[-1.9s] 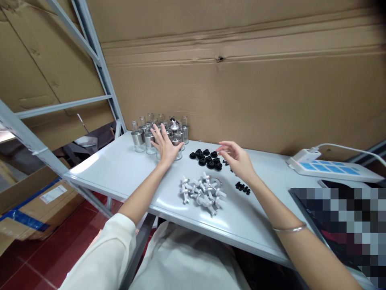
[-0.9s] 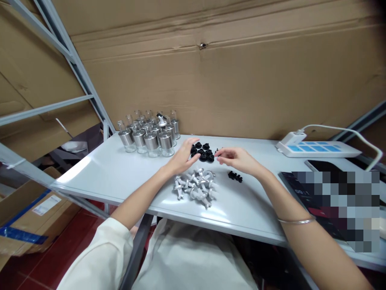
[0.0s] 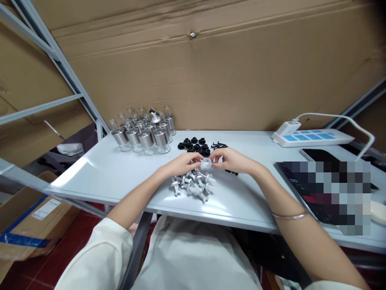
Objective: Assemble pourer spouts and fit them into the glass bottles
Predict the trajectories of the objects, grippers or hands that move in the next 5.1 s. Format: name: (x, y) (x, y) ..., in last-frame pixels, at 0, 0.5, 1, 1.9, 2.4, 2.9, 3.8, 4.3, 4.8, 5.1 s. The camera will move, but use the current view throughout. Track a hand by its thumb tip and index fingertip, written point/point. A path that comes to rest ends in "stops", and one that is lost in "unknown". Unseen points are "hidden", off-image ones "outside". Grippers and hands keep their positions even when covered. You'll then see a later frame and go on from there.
silver pourer spout: (206, 164) (209, 159) stops
small black plug: hidden hidden hidden hidden hidden hidden (226, 165) (226, 162) (225, 150) (221, 146)
left hand: (202, 164)/(205, 160) (208, 170)/(209, 158) (209, 173)/(213, 162) stops
right hand: (211, 165)/(209, 165) (210, 158)/(210, 154) (209, 157)/(211, 155) (210, 155)/(214, 156) (213, 152)/(216, 154) (234, 149)/(230, 152) (227, 163)/(225, 165) (226, 161)/(226, 163) (226, 149)/(227, 151) (223, 146)/(223, 147)

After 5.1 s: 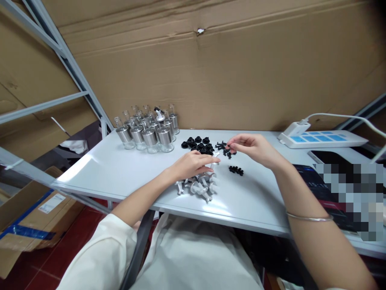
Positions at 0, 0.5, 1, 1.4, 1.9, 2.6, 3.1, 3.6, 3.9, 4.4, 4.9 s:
small black plug: (227, 146) (223, 151) (220, 153) hidden hidden hidden hidden hidden hidden hidden hidden
left hand: (213, 171)/(218, 163) (213, 171)/(219, 163) (214, 171)/(220, 164) (213, 171)/(220, 164) (214, 170)/(219, 163) (214, 171)/(219, 163) (215, 167)/(221, 158) (215, 168)/(224, 157) (214, 168)/(226, 157) (215, 168)/(226, 156) (215, 170)/(219, 159)
right hand: (229, 145)/(228, 147) (222, 152)/(223, 151) (219, 158)/(218, 157) (221, 158)/(216, 156) (218, 155)/(216, 156) (216, 152)/(225, 163) (224, 140)/(222, 150) (223, 149)/(215, 150) (224, 151)/(216, 150) (223, 151)/(217, 151) (215, 150)/(213, 155)

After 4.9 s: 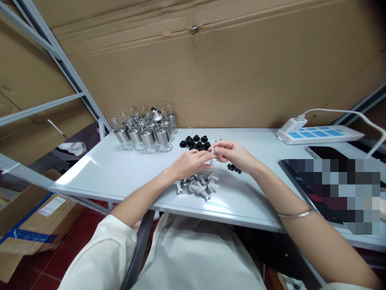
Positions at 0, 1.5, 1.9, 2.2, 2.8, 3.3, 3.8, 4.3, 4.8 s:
silver pourer spout: (213, 151) (218, 145) (217, 145) (216, 144) (213, 145) (211, 147) stops
round black stopper: hidden (188, 143) (198, 146) (201, 146) (205, 145) (205, 147) stops
left hand: (213, 168)/(217, 158) (186, 147)/(190, 147) (199, 149)/(196, 142) (205, 151)/(203, 144) (204, 149)/(201, 143) (204, 149)/(203, 144) (205, 153)/(203, 146) stops
right hand: (212, 148)/(211, 153) (218, 138)/(219, 143) (219, 137)/(220, 143) (219, 139)/(220, 143) (214, 145)/(216, 144) (212, 149)/(214, 147) (210, 152)/(212, 150) (209, 149)/(210, 146) (208, 148)/(210, 146)

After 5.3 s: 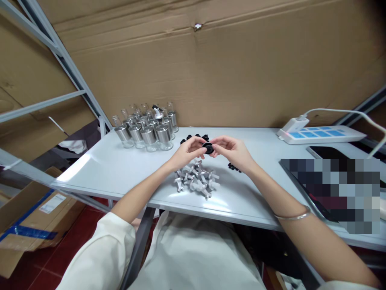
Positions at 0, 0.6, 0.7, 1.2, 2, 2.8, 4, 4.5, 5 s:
left hand: (208, 150)/(205, 145) (209, 152)/(205, 146) (209, 154)/(205, 148) (204, 160)/(203, 152) (206, 154)/(205, 152) (206, 155)/(205, 145) (208, 157)/(213, 146) stops
right hand: (210, 146)/(211, 145) (208, 152)/(208, 146) (207, 154)/(208, 148) (210, 160)/(208, 153) (207, 155)/(208, 151) (208, 155)/(213, 147) (208, 152)/(211, 147) (231, 145)/(228, 147) (236, 148)/(232, 148)

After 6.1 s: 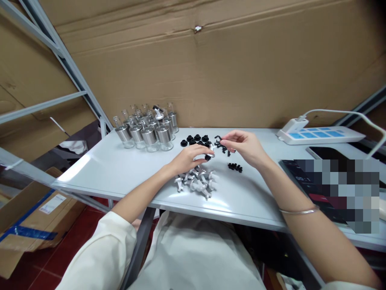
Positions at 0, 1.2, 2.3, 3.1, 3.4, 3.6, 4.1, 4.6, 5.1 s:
silver pourer spout: (210, 151) (211, 151) (209, 146) (210, 146) (212, 144) (214, 141) (220, 135) (227, 129) (241, 124)
round black stopper: (207, 157) (208, 157) (207, 153) (207, 154) (210, 153) (211, 149) (217, 143) (223, 138) (234, 131)
black spout lever: (218, 139) (212, 143) (208, 139) (209, 138) (212, 137) (214, 133) (220, 127) (228, 121) (242, 116)
glass bottle with steel sleeve: (150, 138) (150, 138) (150, 138) (150, 138) (150, 138) (150, 138) (149, 138) (150, 139) (208, 137)
left hand: (207, 160)/(214, 155) (207, 162)/(213, 139) (207, 159)/(208, 136) (209, 159)/(210, 136) (208, 155)/(211, 145) (188, 136)/(186, 124) (147, 123)/(140, 116) (146, 119)/(137, 118) (209, 114)/(200, 103)
right hand: (220, 143)/(223, 142) (214, 148)/(216, 145) (211, 154)/(211, 144) (209, 153)/(207, 148) (211, 151)/(209, 147) (212, 147)/(212, 144) (218, 140)/(217, 136) (224, 133)/(224, 131) (237, 125)/(237, 127)

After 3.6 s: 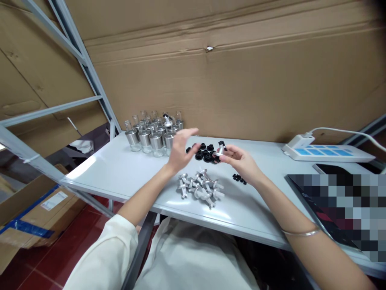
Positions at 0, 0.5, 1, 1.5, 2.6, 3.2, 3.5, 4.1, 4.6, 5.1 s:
silver pourer spout: (221, 151) (227, 145) (234, 140) (248, 137) (268, 155) (267, 160) (260, 162) (255, 167) (252, 168) (258, 162)
round black stopper: (217, 158) (223, 153) (230, 148) (240, 143) (263, 159) (262, 167) (257, 169) (253, 173) hidden hidden
black spout lever: (221, 143) (227, 137) (235, 133) (249, 129) (289, 148) (283, 148) (280, 149) (272, 156) (267, 157) (268, 152)
glass bottle with steel sleeve: (157, 143) (157, 143) (158, 144) (217, 146) (241, 189) (241, 192) (242, 192) (240, 194) (239, 193) (245, 191)
left hand: (196, 144)/(195, 132) (156, 129)/(150, 122) (156, 125)/(148, 124) (219, 126)/(210, 115) (269, 176)/(258, 168) (273, 181)/(263, 176) (274, 181)/(261, 180) (273, 183)/(259, 187) (271, 184)/(258, 188) (279, 177)/(266, 169)
right hand: (219, 157)/(218, 153) (225, 150)/(223, 147) (231, 144)/(231, 141) (244, 137)/(243, 139) (278, 130)/(270, 145) (296, 125)/(267, 159) (257, 137)/(266, 161) (246, 146)/(254, 166) (242, 149)/(251, 168) (294, 146)/(262, 127)

